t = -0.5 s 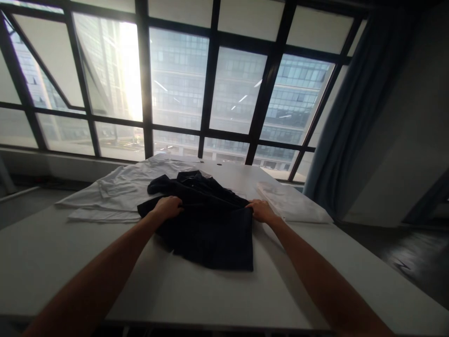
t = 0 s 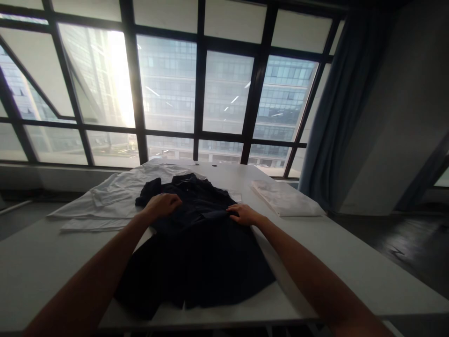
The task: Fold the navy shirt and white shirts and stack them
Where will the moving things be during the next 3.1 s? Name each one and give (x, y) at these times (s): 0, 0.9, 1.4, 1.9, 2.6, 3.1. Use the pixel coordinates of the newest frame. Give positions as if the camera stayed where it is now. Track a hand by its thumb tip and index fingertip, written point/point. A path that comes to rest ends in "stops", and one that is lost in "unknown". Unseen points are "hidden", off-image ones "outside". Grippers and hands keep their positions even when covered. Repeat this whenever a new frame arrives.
navy short-sleeved shirt: (196, 240) (202, 243) (204, 251) (204, 252) (207, 244) (207, 222)
left hand: (183, 208)/(180, 208) (170, 196)/(164, 196) (159, 194)/(156, 193) unknown
right hand: (231, 218)/(225, 211) (237, 205)/(231, 197) (275, 199)/(275, 192) (250, 198)/(251, 198) (227, 195)/(229, 197) (228, 178)/(229, 178)

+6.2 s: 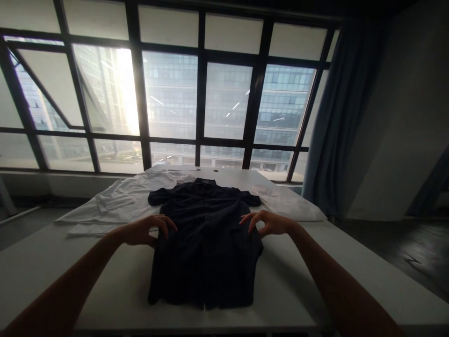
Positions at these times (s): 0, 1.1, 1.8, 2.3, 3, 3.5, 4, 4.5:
navy short-sleeved shirt: (205, 236) (204, 229) (207, 243) (208, 243) (209, 252) (208, 240) (209, 241) (211, 245)
left hand: (162, 251)/(166, 243) (140, 218)/(153, 224) (181, 260)/(193, 237) (188, 242)/(192, 224) (192, 235)/(190, 238) (206, 203)/(206, 203) (212, 200)/(208, 204) (210, 199)/(212, 203)
right hand: (254, 240)/(250, 235) (275, 199)/(267, 215) (243, 245)/(237, 235) (243, 227)/(242, 218) (233, 221)/(239, 222) (208, 205)/(211, 204) (211, 202)/(213, 204) (213, 201)/(212, 201)

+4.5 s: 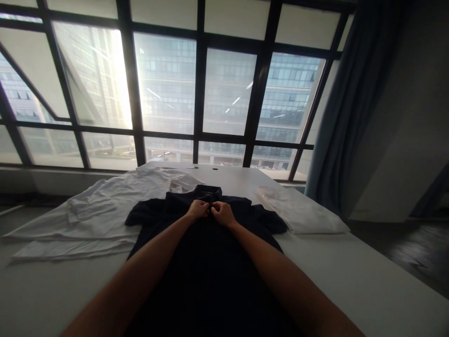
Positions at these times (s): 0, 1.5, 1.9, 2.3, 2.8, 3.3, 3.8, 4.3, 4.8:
left hand: (208, 204)/(211, 209) (210, 205)/(211, 209) (210, 204)/(211, 207) (211, 204)/(212, 207) (209, 206)/(210, 211) (209, 208)/(205, 213) (209, 205)/(207, 210) (211, 205)/(210, 207) (204, 201)/(206, 201)
right hand: (212, 208)/(210, 208) (213, 206)/(212, 206) (213, 206)/(213, 207) (213, 206)/(213, 208) (212, 206)/(213, 208) (212, 208)/(212, 209) (212, 206)/(212, 208) (214, 207)/(213, 207) (213, 200)/(211, 198)

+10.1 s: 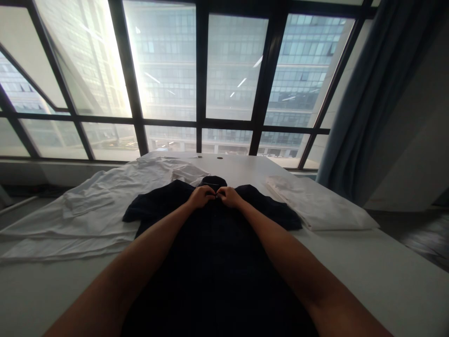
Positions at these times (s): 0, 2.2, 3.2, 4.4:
navy short-sleeved shirt: (213, 257) (211, 272) (216, 277) (211, 273)
left hand: (214, 197)/(215, 195) (133, 193)/(131, 193) (196, 227)/(198, 214) (209, 232)/(210, 214)
right hand: (218, 195)/(216, 196) (279, 200)/(284, 201) (279, 202)/(282, 200) (214, 219)/(218, 215)

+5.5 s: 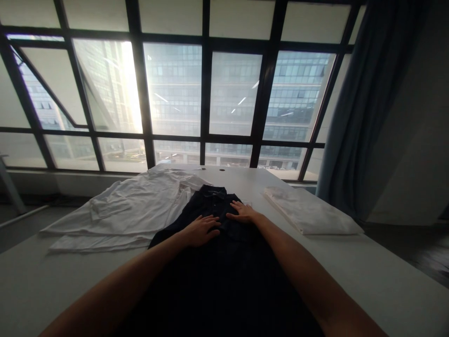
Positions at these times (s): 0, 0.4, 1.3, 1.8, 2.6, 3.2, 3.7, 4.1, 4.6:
navy short-sleeved shirt: (213, 261) (214, 257) (216, 233) (211, 251) (214, 250) (225, 252) (225, 253) (218, 252) (219, 253)
left hand: (220, 233)/(223, 226) (196, 200)/(193, 199) (196, 177)/(191, 171) (187, 206)/(184, 198) (156, 249)/(148, 242) (207, 262)/(210, 252) (214, 260)/(216, 242) (217, 268)/(219, 246) (218, 266)/(221, 247)
right hand: (226, 214)/(230, 203) (235, 199)/(239, 197) (235, 180)/(241, 177) (237, 209)/(241, 201) (265, 248)/(275, 248) (260, 236)/(264, 236) unknown

